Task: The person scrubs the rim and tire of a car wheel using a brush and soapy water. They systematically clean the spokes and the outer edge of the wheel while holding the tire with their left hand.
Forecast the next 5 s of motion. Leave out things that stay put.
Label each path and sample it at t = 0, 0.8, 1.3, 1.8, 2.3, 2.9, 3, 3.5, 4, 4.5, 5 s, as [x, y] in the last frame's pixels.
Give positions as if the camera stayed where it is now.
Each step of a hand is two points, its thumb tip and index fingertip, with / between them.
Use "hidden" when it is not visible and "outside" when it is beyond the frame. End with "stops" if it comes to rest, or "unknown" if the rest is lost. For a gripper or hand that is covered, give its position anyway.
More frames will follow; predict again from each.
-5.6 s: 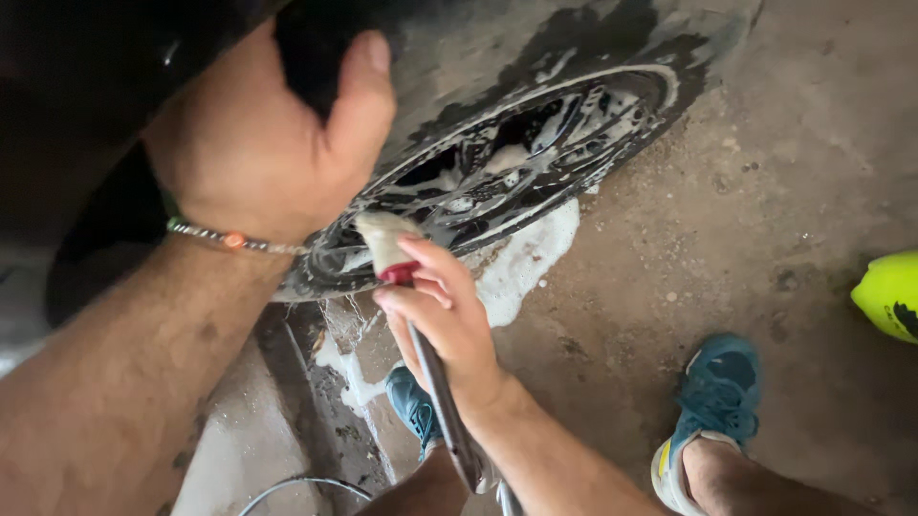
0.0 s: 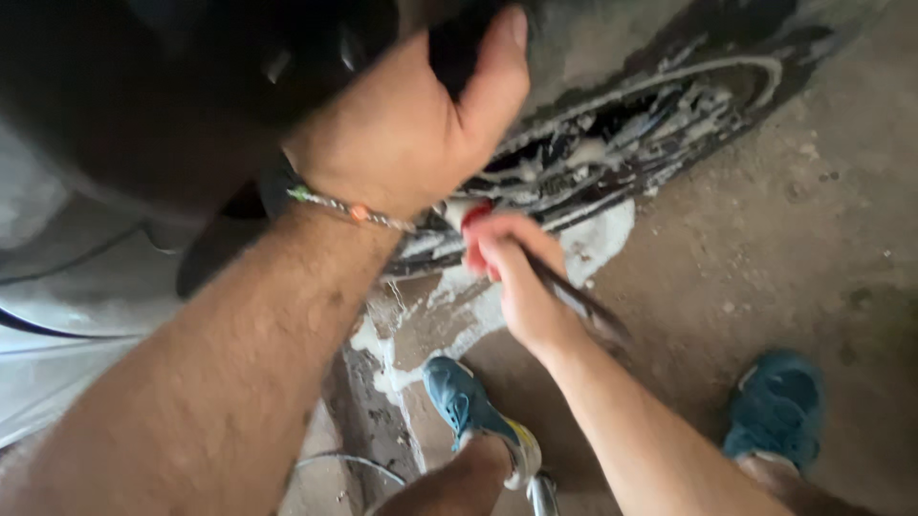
detailing brush with dark handle, red collar and white bristles: [526, 262] [511, 285] [507, 265] [495, 296] [544, 282] [690, 241] [611, 249] [602, 266] [581, 274] [579, 276] [609, 267]
left hand: [516, 7]/[462, 10] [511, 3]/outside unknown
right hand: [483, 232]/[469, 240] [471, 261]/[454, 265] [466, 230]/[454, 229] [449, 269]/[434, 268] [513, 267]/[519, 240] [678, 192]/[663, 192] [607, 210]/[589, 205] [598, 225]/[583, 206] [585, 231]/[571, 218] [585, 238]/[575, 220] [603, 215]/[587, 187]

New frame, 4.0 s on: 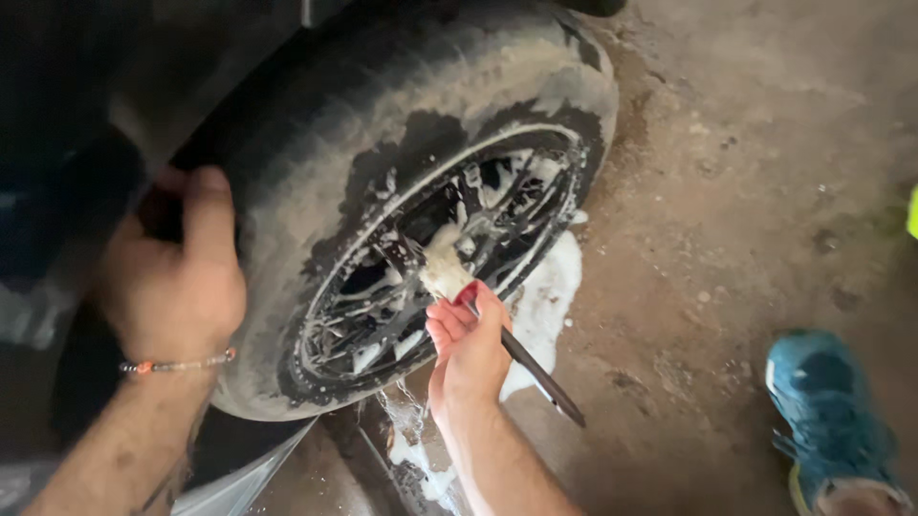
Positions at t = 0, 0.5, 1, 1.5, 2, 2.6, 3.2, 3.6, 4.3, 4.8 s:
detailing brush with dark handle, red collar and white bristles: [498, 331] [503, 331] [499, 323] [497, 293] [554, 255] [574, 242] [553, 279] [612, 214] [534, 284] [493, 321]
left hand: [205, 176]/[201, 198] [206, 166]/[210, 175] [215, 164]/[212, 171] [233, 157]/[229, 163] [215, 155]/[197, 160] [221, 147]/[213, 145] [219, 154]/[203, 161] [208, 152]/[203, 170] [217, 151]/[202, 174] [206, 158]/[204, 168]
right hand: [481, 294]/[473, 284] [490, 298]/[483, 283] [465, 285]/[457, 261] [457, 245]/[449, 223] [526, 213]/[505, 205] [551, 195]/[536, 196] [520, 245]/[512, 233] [590, 180]/[581, 167] [507, 254]/[503, 252] [467, 295]/[452, 284]

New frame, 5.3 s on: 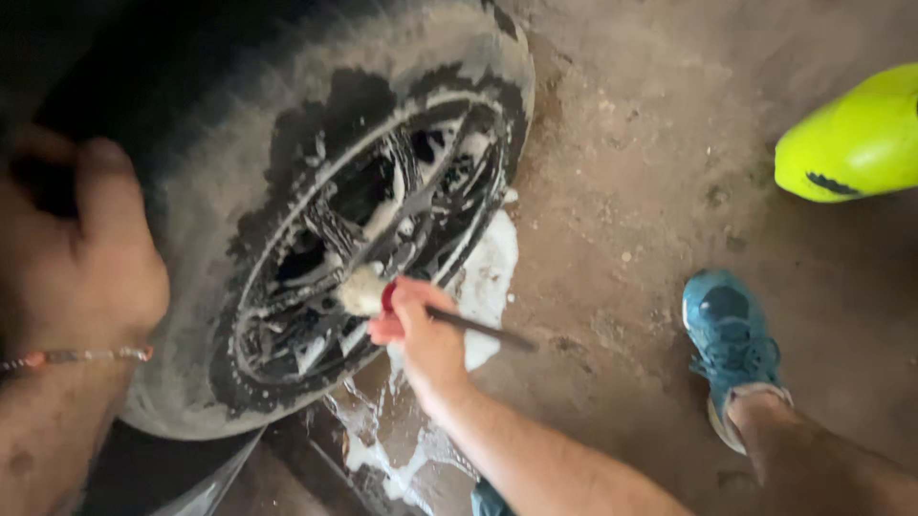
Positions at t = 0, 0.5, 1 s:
detailing brush with dark handle, red collar and white bristles: [432, 312] [501, 252] [489, 273]
right hand: [400, 292]/[390, 287] [476, 224]/[468, 216] [464, 252]/[454, 248]

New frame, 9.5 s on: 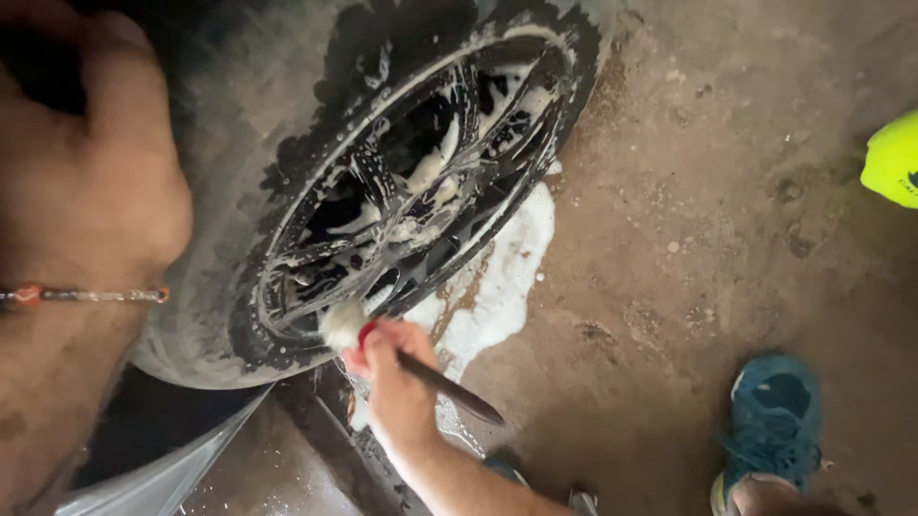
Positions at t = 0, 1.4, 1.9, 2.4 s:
detailing brush with dark handle, red collar and white bristles: [410, 364] [448, 317] [503, 282] [367, 381]
right hand: [380, 325]/[371, 325] [418, 292]/[411, 288] [476, 251]/[466, 245] [331, 345]/[331, 337]

